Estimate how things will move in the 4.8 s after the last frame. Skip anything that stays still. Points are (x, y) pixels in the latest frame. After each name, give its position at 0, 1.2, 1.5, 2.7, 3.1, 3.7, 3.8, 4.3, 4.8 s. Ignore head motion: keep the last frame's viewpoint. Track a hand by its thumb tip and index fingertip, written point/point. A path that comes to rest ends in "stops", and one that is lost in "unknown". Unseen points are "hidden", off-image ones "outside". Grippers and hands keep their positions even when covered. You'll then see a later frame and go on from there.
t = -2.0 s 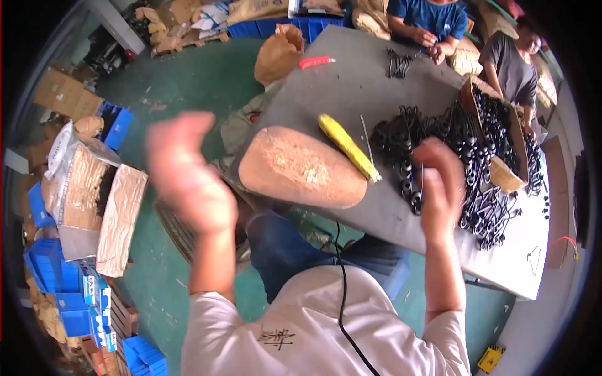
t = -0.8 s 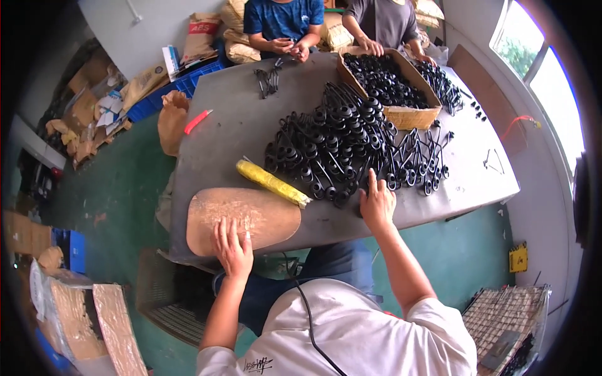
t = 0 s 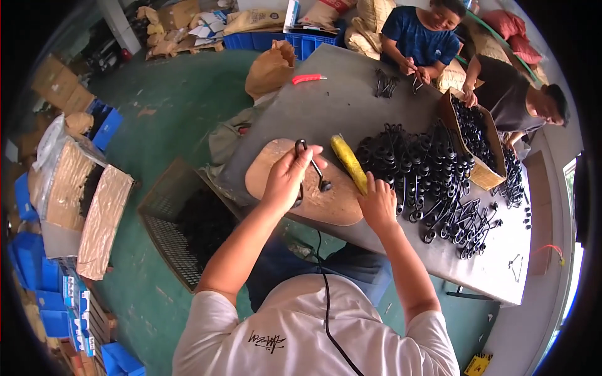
yellow tape-wrapped mallet: (350, 164) (357, 197) (395, 182) (327, 189) (345, 192) (345, 192) (345, 192) (346, 189) (365, 211)
black wire hook with round ends: (310, 169) (326, 181) (328, 182) hidden hidden hidden hidden hidden hidden
black wire hook with round ends: hidden hidden hidden hidden hidden hidden (385, 183) (310, 159) (334, 177)
left hand: (307, 152)/(318, 151) (339, 163)/(333, 162) (339, 175)/(332, 173) (157, 225)/(148, 226) (240, 198)/(226, 185) (300, 177)/(300, 168) (304, 166)/(320, 165) (313, 158)/(327, 165) (343, 168)/(344, 174)
right hand: (358, 193)/(369, 172) (361, 227)/(372, 199) (389, 222)/(408, 190) (356, 213)/(355, 202) (408, 155)/(416, 145) (396, 150)/(404, 145) (378, 180)/(386, 165) (355, 211)/(367, 188) (374, 232)/(369, 234)

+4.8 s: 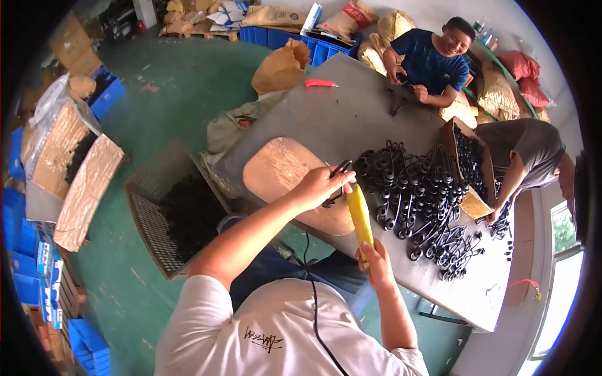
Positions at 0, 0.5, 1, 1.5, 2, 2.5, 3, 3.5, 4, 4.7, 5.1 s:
yellow tape-wrapped mallet: (360, 220) (337, 213) (419, 196) (355, 198) (356, 199) (356, 199) (351, 197) (358, 219) (341, 206) stops
black wire hook with round ends: (339, 181) (328, 176) (335, 188) (330, 195) (169, 173) hidden hidden hidden hidden hidden hidden
black wire hook with round ends: hidden hidden hidden hidden hidden hidden (325, 184) (325, 178) (331, 177) (335, 176) (245, 167)
left hand: (349, 175)/(347, 180) (336, 163)/(325, 160) (348, 182)/(337, 179) (330, 186)/(322, 187) (176, 171)/(168, 169) (292, 197)/(290, 177) (324, 164)/(332, 166) (332, 164)/(324, 164) (334, 167)/(328, 165) (340, 182)/(333, 177) (222, 153)/(226, 150)
right hand: (367, 241)/(360, 243) (342, 244)/(355, 224) (389, 242)/(423, 215) (354, 229)/(364, 204) (390, 173)/(395, 161) (394, 164)/(394, 154) (354, 226)/(369, 208) (359, 236)/(354, 236) (346, 236)/(364, 208) (343, 242)/(355, 214) (356, 230)/(363, 207)

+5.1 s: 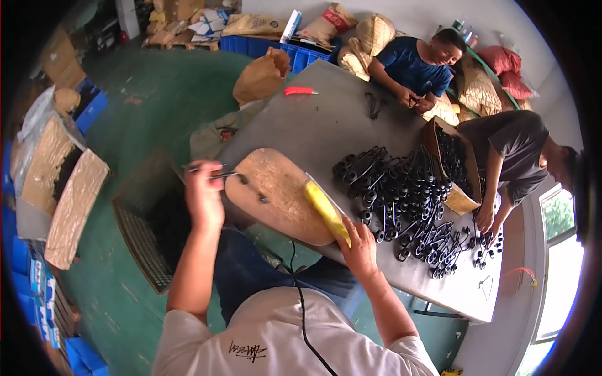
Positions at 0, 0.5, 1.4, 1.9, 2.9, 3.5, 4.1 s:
yellow tape-wrapped mallet: (327, 212) (330, 221) (311, 212) (356, 196) (333, 211) (344, 208) (341, 203)
black wire hook with round ends: hidden hidden (285, 182) (309, 191) (316, 206) hidden hidden
left hand: (205, 168)/(209, 165) (161, 210)/(153, 203) (282, 157)/(291, 159) (313, 175)/(307, 176) (313, 205)/(305, 202) (183, 189)/(171, 179) (310, 178)/(317, 181)
right hand: (342, 237)/(348, 213) (367, 191)/(374, 176) (315, 244)/(326, 226) (350, 244)/(369, 215) (334, 243)/(343, 217) (349, 179)/(356, 167) (337, 235)/(352, 213)

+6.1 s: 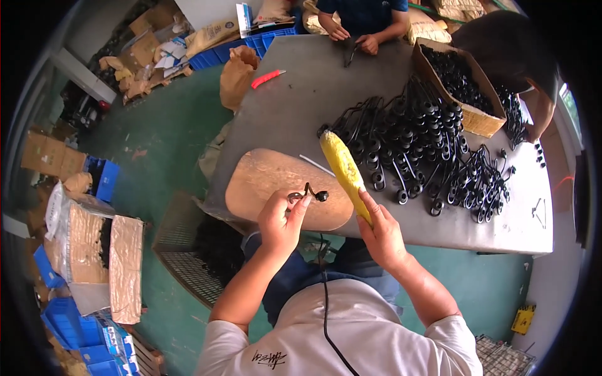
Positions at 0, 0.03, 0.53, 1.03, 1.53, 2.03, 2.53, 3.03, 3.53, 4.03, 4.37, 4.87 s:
yellow tape-wrapped mallet: (346, 175) (346, 174) (352, 172) (336, 181) (334, 198) (334, 198) (328, 193) (356, 224) (331, 191) (390, 164) (335, 191) (329, 193)
black wire hook with round ends: (309, 194) (310, 194) (321, 196) (299, 194) (189, 238) hidden hidden hidden hidden hidden hidden hidden
black wire hook with round ends: hidden hidden hidden hidden hidden (341, 116) (267, 202) (293, 177) (299, 176) (300, 182) (302, 178) (294, 189)
left hand: (309, 197)/(301, 200) (313, 197)/(305, 199) (324, 203)/(316, 201) (287, 191)/(284, 196) (190, 235)/(189, 241) (218, 213)/(213, 205) (246, 175)/(260, 171) (288, 154)/(296, 152) (298, 157)/(292, 157) (307, 179)/(296, 177) (311, 187)/(299, 186) (301, 193)/(292, 195)
right hand: (362, 224)/(364, 191) (363, 223)/(365, 190) (367, 230)/(372, 197) (353, 220)/(352, 193) (376, 147)/(384, 138) (354, 140)/(356, 133) (333, 216)/(343, 190) (366, 243)/(357, 234) (349, 223)/(356, 188) (372, 223)/(395, 185) (350, 226)/(351, 191) (345, 223)/(344, 188)

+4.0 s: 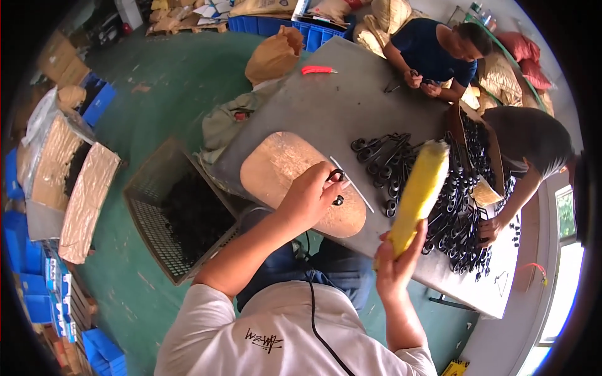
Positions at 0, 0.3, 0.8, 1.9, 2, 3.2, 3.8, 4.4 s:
yellow tape-wrapped mallet: (419, 199) (352, 203) (345, 202) (376, 191) (376, 191) (376, 190) (405, 196) (334, 185)
black wire hook with round ends: hidden hidden hidden (336, 198) (334, 201) (334, 181) (340, 186) (252, 179)
left hand: (344, 184)/(333, 179) (343, 192)/(331, 187) (334, 195)/(322, 193) (341, 179)/(346, 177) (337, 175)/(343, 177) (339, 168)/(330, 165) (341, 188)/(337, 181) (209, 156)/(216, 164)
right hand: (384, 244)/(416, 218) (354, 239)/(366, 208) (347, 235)/(359, 203) (341, 229)/(361, 203) (346, 228)/(366, 202) (362, 239)/(391, 209) (374, 239)/(407, 213) (339, 221)/(353, 195)

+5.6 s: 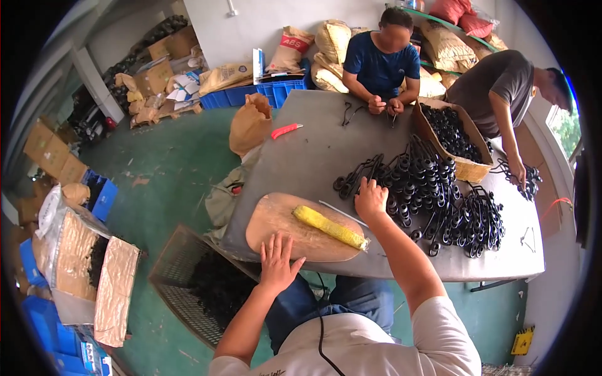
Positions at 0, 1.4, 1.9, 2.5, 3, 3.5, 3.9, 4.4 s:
yellow tape-wrapped mallet: (329, 227) (356, 256) (355, 224) (396, 207) (366, 222) (375, 240) (385, 235) (365, 237)
worn oval wooden board: (303, 228) (303, 228) (303, 228) (303, 228) (303, 228) (303, 228) (307, 227) (307, 245)
black wire hook with round ends: hidden (293, 244) (323, 220) (336, 224) (285, 237) hidden hidden hidden
right hand: (358, 196)/(365, 178) (361, 269)/(356, 268) (360, 263)/(373, 229) (381, 255)/(402, 221) (374, 254)/(377, 225) (389, 260)/(393, 236) (394, 259)/(401, 235) (378, 261)/(390, 237)

